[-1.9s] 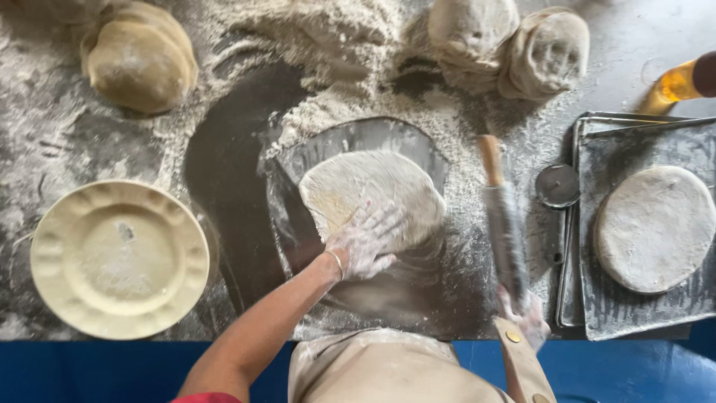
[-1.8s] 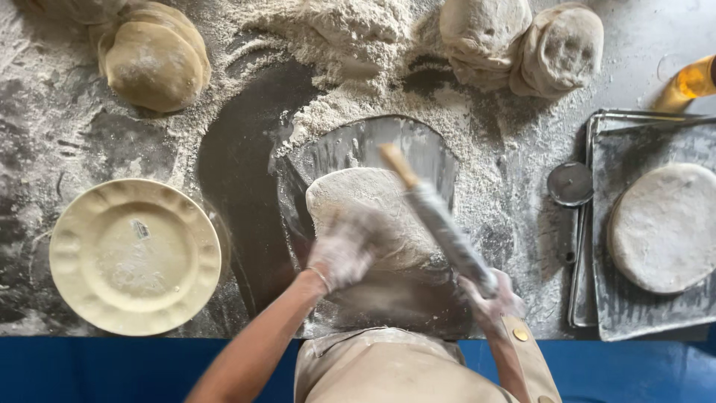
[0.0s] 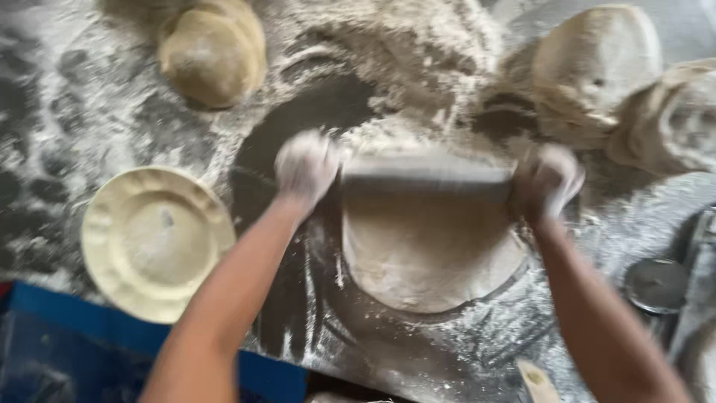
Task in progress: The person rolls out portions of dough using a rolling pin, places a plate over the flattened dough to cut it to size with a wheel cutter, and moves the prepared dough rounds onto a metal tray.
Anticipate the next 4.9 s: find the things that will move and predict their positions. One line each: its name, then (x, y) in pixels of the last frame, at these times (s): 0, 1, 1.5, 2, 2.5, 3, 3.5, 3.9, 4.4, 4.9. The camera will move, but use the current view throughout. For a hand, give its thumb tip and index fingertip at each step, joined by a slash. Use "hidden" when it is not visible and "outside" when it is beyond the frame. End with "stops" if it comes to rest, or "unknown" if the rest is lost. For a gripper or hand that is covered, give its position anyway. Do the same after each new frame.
steel rolling pin with wooden handles: (427, 182) (412, 266) (431, 188) (410, 148) (450, 318) (554, 318) (606, 322) stops
flat dough round: (431, 229) (431, 229) (431, 229) (431, 229) (431, 229) (431, 229) (419, 227) (458, 244) (451, 242) (431, 242)
left hand: (332, 146)/(323, 156) (364, 187)/(364, 194) (339, 147)/(333, 158) (310, 161)/(312, 179) (360, 272)/(351, 274) (427, 307)/(436, 271) (465, 128)/(465, 124) (498, 126)/(497, 125) (349, 226)/(362, 228) (237, 304)/(216, 260)
right hand: (530, 152)/(535, 161) (497, 304)/(487, 315) (537, 174)/(535, 187) (514, 98)/(517, 116) (536, 299)/(540, 308) (587, 377)/(580, 385) (505, 247)/(517, 243) (592, 287)/(589, 285) (502, 351)/(504, 342) (438, 252)/(471, 219)

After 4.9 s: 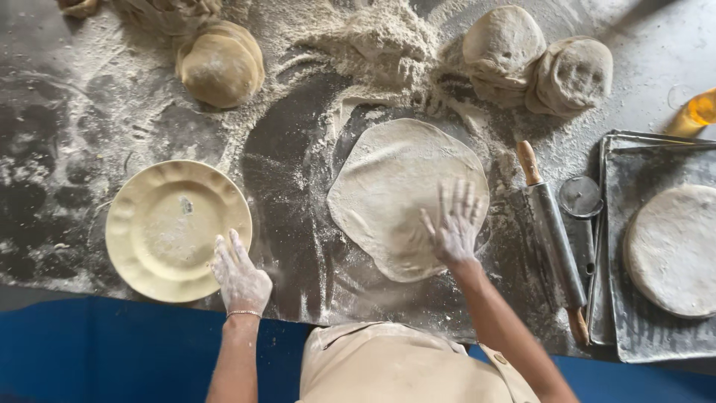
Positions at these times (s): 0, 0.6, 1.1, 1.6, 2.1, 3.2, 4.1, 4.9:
cream plate: (179, 231) (310, 169) (407, 198) (421, 195) (430, 201) (427, 199) (433, 195) (408, 204)
wheel cutter: (582, 215) (582, 215) (577, 222) (599, 242) (403, 306) (504, 161) (443, 153) (475, 213)
dough trimming strip: hidden hidden hidden hidden hidden (356, 205) (356, 205) (398, 237)
left hand: (254, 271)/(239, 228) (247, 204)/(250, 198) (353, 212)/(349, 207) (367, 188)/(361, 196) (441, 235)/(445, 176) (434, 221)/(446, 186) (443, 208)/(445, 210) (422, 234)/(423, 232)
right hand: (421, 210)/(443, 178) (577, 237)/(605, 239) (568, 240)/(587, 240) (559, 258)/(595, 234) (395, 281)/(384, 292) (509, 177)/(526, 186) (460, 162)/(450, 150) (446, 231)/(448, 216)

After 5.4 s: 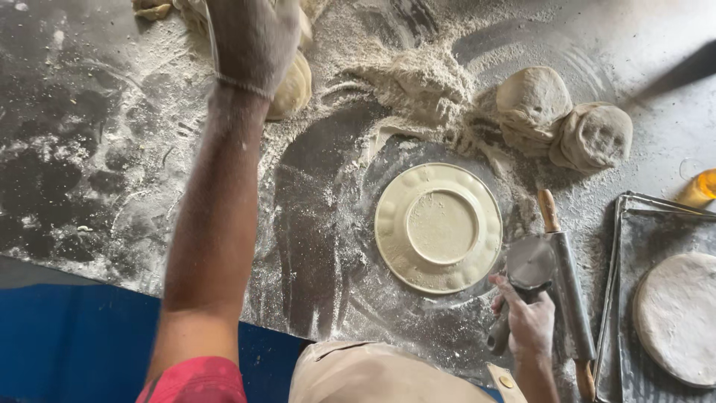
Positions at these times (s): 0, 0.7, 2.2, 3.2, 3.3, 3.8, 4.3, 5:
cream plate: (439, 227) (448, 232) (203, 182) stops
wheel cutter: (525, 283) (501, 275) (512, 310) hidden hidden (534, 255) stops
flat dough round: (443, 223) (443, 223) (443, 223) (492, 260) (535, 268) (672, 310) (660, 309) (691, 320)
right hand: (499, 281)/(501, 278) (487, 280)/(496, 279) (504, 319)/(505, 327) (561, 293)/(535, 274) (598, 310)/(577, 289) (685, 369)/(692, 364) (680, 378)/(679, 377) (674, 261)/(713, 261)

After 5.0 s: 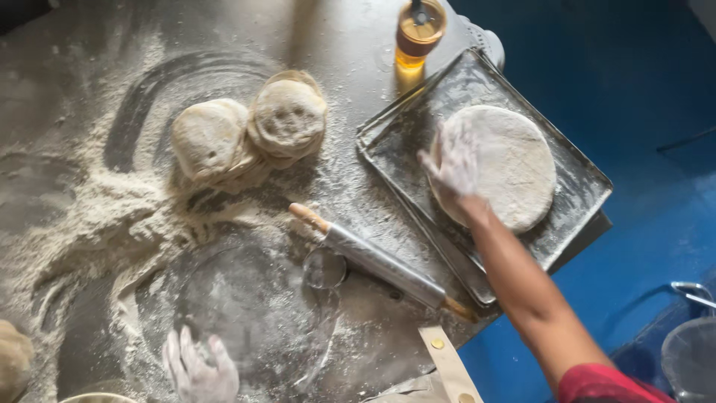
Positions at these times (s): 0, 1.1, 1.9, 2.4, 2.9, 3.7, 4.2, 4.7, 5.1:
steel rolling pin with wooden handles: (385, 265) (385, 265) (385, 265) (385, 265) (385, 265) (339, 296) (264, 285) (228, 240) (251, 281)
wheel cutter: (333, 272) (333, 272) (313, 286) (342, 295) (365, 214) (355, 224) stops
dough portion: (10, 364) (12, 375) (196, 278) (215, 282) (213, 273) (273, 331) (252, 302) stops
left hand: (216, 336)/(191, 325) outside (157, 279)/(143, 276) (193, 300)/(173, 284) (190, 316)/(207, 299) (297, 362)/(275, 329) (174, 309)/(180, 312) (142, 270)/(147, 276) (167, 307)/(173, 317)
right hand: (426, 157)/(449, 127) (216, 257)/(222, 207) (318, 280)/(322, 262) (372, 296)/(376, 277) (393, 223)/(400, 212) (385, 316)/(403, 297) (344, 220)/(352, 237) (308, 178)/(317, 189) (330, 213)/(339, 226)

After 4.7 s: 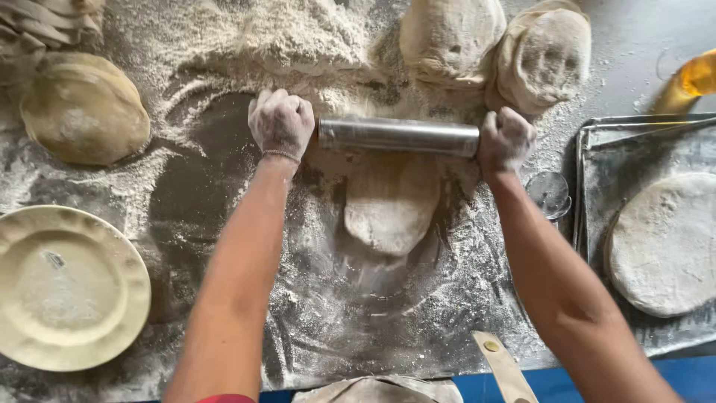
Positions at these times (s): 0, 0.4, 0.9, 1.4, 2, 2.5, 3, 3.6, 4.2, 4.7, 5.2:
steel rolling pin with wooden handles: (398, 135) (390, 190) (390, 206) (380, 294) (553, 259) (522, 266) (522, 266) (537, 273) (371, 283) (394, 200) (351, 143)
dough portion: (392, 201) (392, 201) (392, 201) (392, 201) (424, 230) (364, 267) (344, 198) stops
left hand: (298, 106)/(295, 115) (294, 158)/(292, 171) (296, 169)/(295, 178) (298, 227)/(294, 241) (444, 162)/(449, 159) (270, 280)/(288, 279) (357, 266)/(330, 230) (457, 262)/(454, 223) (280, 222)/(283, 221) (320, 136)/(319, 143) (258, 155)/(260, 165)
right hand: (492, 124)/(493, 142) (484, 173)/(483, 192) (483, 190)/(481, 208) (462, 279)/(462, 290) (515, 307)/(523, 305) (413, 287)/(407, 282) (390, 155)/(379, 135) (518, 317)/(535, 327) (437, 282)/(451, 275) (498, 200)/(489, 224) (446, 98)/(452, 112)

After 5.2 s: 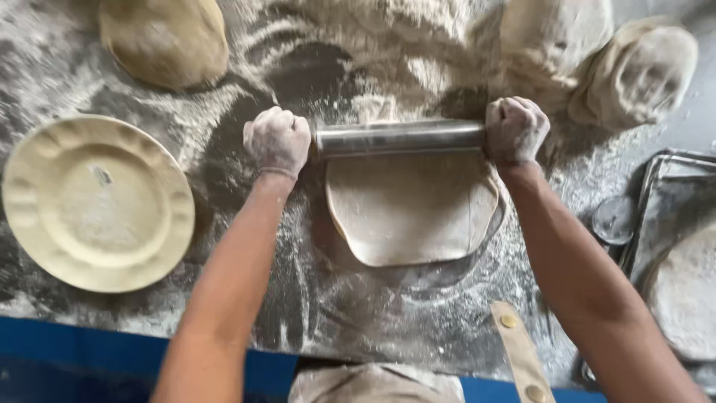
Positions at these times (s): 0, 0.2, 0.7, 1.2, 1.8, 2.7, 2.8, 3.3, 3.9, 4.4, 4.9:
steel rolling pin with wooden handles: (401, 140) (397, 232) (466, 196) (403, 277) (399, 264) (437, 164) (411, 235) (395, 182) (433, 129) (411, 120) (429, 176)
left hand: (299, 131)/(298, 141) (300, 205)/(300, 216) (403, 115)/(395, 132) (316, 250)/(314, 270) (318, 209)/(312, 226) (349, 107)/(343, 119) (324, 189)/(322, 204) (292, 154)/(289, 165) (349, 55)/(343, 58) (307, 87)/(304, 99) (336, 136)/(332, 138)
right hand: (499, 115)/(501, 130) (488, 204)/(489, 223) (543, 229)/(528, 250) (494, 251)/(491, 273) (488, 256)/(492, 278) (535, 169)/(527, 189) (505, 233)/(502, 257) (493, 167)/(491, 184) (533, 141)/(529, 164) (515, 91)/(514, 103) (535, 178)/(527, 198)

